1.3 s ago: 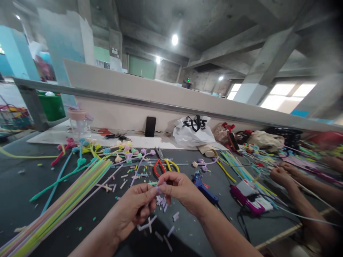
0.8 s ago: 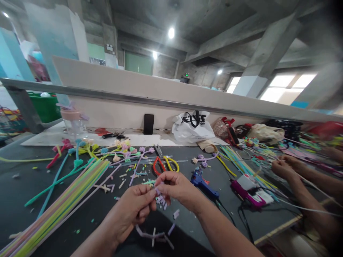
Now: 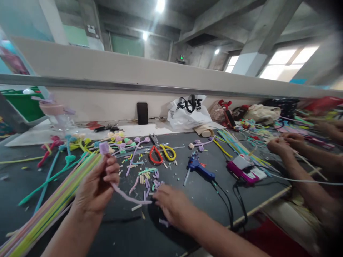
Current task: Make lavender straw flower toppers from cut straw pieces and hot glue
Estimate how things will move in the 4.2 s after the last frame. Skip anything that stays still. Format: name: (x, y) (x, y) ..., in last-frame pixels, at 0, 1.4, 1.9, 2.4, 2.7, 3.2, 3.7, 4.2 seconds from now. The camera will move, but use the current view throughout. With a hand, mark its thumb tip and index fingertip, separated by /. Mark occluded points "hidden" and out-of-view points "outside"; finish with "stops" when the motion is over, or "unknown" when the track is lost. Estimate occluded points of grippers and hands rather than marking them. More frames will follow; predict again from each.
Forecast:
long lavender straw with flower head: (105, 149) (155, 180) (153, 180) (153, 178) (153, 177) (149, 172) stops
blue hot glue gun: (199, 168) (199, 168) (199, 168) (197, 166) (191, 173) (177, 189) (174, 191) (174, 190)
left hand: (109, 161)/(110, 156) (157, 183)/(151, 190) (157, 184)/(149, 195) unknown
right hand: (158, 205)/(153, 200) (165, 179)/(159, 180) (173, 175)/(167, 174) (204, 173)/(201, 162) unknown

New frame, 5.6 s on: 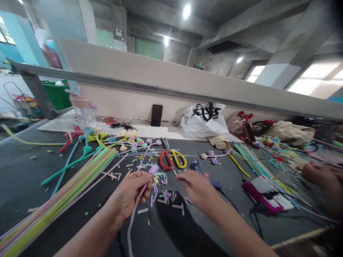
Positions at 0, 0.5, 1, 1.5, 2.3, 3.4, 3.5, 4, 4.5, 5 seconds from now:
long lavender straw with flower head: (154, 171) (154, 169) (159, 181) (160, 185) (160, 186) (160, 186) (160, 186) (161, 183) (161, 183) (158, 174)
short lavender straw piece: hidden hidden (168, 177) (163, 183) hidden hidden hidden hidden hidden hidden
left hand: (154, 175)/(149, 185) (154, 173)/(150, 183) (155, 185)/(153, 190) (154, 190)/(155, 196) (154, 190)/(154, 197) (154, 188)/(156, 197) (155, 187)/(156, 196) (158, 186)/(162, 185) (158, 185)/(163, 182) (156, 177)/(153, 185)
right hand: (184, 181)/(178, 181) (160, 188)/(156, 191) (172, 174)/(171, 177) (167, 179)/(167, 184) (165, 181)/(164, 186) (162, 185)/(161, 184) (162, 185)/(162, 184) (162, 179)/(163, 180) (163, 177)/(164, 179) (166, 172)/(163, 167)

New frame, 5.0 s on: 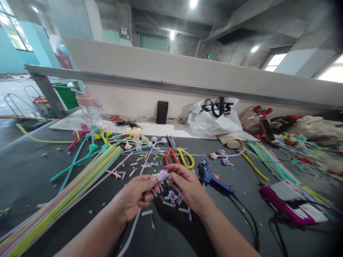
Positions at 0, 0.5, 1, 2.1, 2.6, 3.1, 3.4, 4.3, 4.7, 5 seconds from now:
long lavender straw with flower head: (162, 176) (165, 181) (168, 185) (166, 185) (164, 184) (165, 184) (165, 186) (151, 169) stops
blue hot glue gun: (214, 181) (214, 181) (214, 181) (214, 181) (214, 181) (214, 181) (214, 181) (214, 181) (206, 177) (208, 177)
left hand: (159, 178)/(157, 187) (162, 182)/(162, 189) (164, 186)/(168, 193) (167, 188)/(165, 194) (168, 186)/(165, 197) (166, 179)/(166, 193) (163, 181)/(167, 194) (154, 172)/(153, 180) stops
right hand: (171, 174)/(168, 168) (169, 180)/(165, 173) (173, 188)/(167, 177) (172, 174)/(164, 178) (167, 180)/(163, 178) (167, 178)/(164, 179) (168, 180)/(164, 180) (180, 169)/(177, 166) (213, 183)/(206, 175) (220, 189)/(212, 175)

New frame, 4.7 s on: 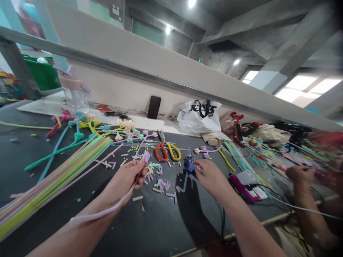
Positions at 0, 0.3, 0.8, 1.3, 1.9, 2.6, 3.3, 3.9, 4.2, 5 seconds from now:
long lavender straw with flower head: (146, 158) (146, 159) (151, 161) (154, 161) (155, 162) (156, 163) (155, 163) (155, 164) stops
blue hot glue gun: (191, 166) (192, 167) (200, 177) (192, 187) (188, 189) (186, 190) (184, 189) (177, 189) (181, 188) (195, 171)
left hand: (148, 162)/(146, 169) (149, 163)/(146, 170) (151, 162)/(150, 172) (155, 164)/(154, 172) (154, 165)/(154, 173) (155, 164)/(153, 174) (155, 165)/(150, 176) (152, 166)/(148, 177) (152, 166)/(148, 177) (152, 167)/(151, 175)
right hand: (196, 171)/(191, 166) (200, 177)/(195, 166) (187, 180)/(186, 177) (178, 188)/(177, 194) (176, 191)/(177, 195) (177, 191)/(177, 194) (175, 191)/(178, 198) (173, 193)/(174, 197) (174, 191)/(174, 194) (194, 180)/(195, 173)

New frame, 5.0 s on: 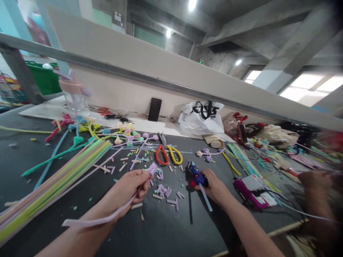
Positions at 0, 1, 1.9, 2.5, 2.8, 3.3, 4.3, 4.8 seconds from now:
long lavender straw with flower head: (153, 169) (157, 172) (161, 183) (162, 186) (162, 187) (164, 184) (160, 176) (161, 178)
blue hot glue gun: (198, 176) (208, 184) stops
T-shaped lavender straw piece: (173, 203) (173, 203) (173, 203) (173, 203) (173, 203) (173, 203) (171, 200) (173, 193)
short lavender straw piece: hidden (170, 191) (165, 180) (166, 182) hidden hidden hidden hidden
left hand: (153, 172)/(151, 181) (154, 175)/(153, 183) (161, 183)/(154, 194) (161, 188)/(159, 196) (160, 188)/(157, 196) (159, 187)/(155, 193) (158, 177)/(151, 190) (160, 181)/(153, 192)
right hand: (197, 185)/(198, 177) (178, 189)/(174, 193) (175, 183)/(171, 186) (174, 183)/(171, 186) (173, 182)/(170, 186) (169, 193)/(164, 179) (177, 202)/(173, 203) (179, 190)/(177, 196)

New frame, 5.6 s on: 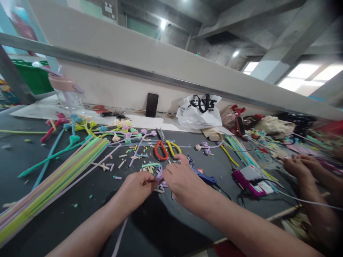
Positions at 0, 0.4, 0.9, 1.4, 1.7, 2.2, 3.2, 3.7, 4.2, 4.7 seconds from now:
long lavender straw with flower head: (159, 176) (158, 177) (160, 173) (161, 172) (159, 170) (151, 162) (154, 161) (155, 162) (155, 162) (152, 160)
blue hot glue gun: (202, 176) (202, 176) (202, 176) (202, 176) (202, 176) (202, 176) (190, 187) (181, 187) (181, 186) (201, 179)
left hand: (157, 182)/(155, 191) (156, 182)/(154, 191) (161, 175)/(154, 182) (162, 174)/(156, 181) (159, 170)/(152, 180) (151, 164)/(149, 171) (155, 165)/(150, 173) (154, 167)/(153, 172) (154, 167)/(151, 176) (149, 167)/(153, 172)
right hand: (170, 180)/(167, 183) (168, 180)/(164, 182) (174, 169)/(171, 163) (165, 174)/(164, 165) (169, 171)/(167, 176) (181, 170)/(176, 170) (181, 194)/(181, 188) (171, 195)/(179, 197) (171, 194)/(178, 194) (186, 192)/(182, 182)

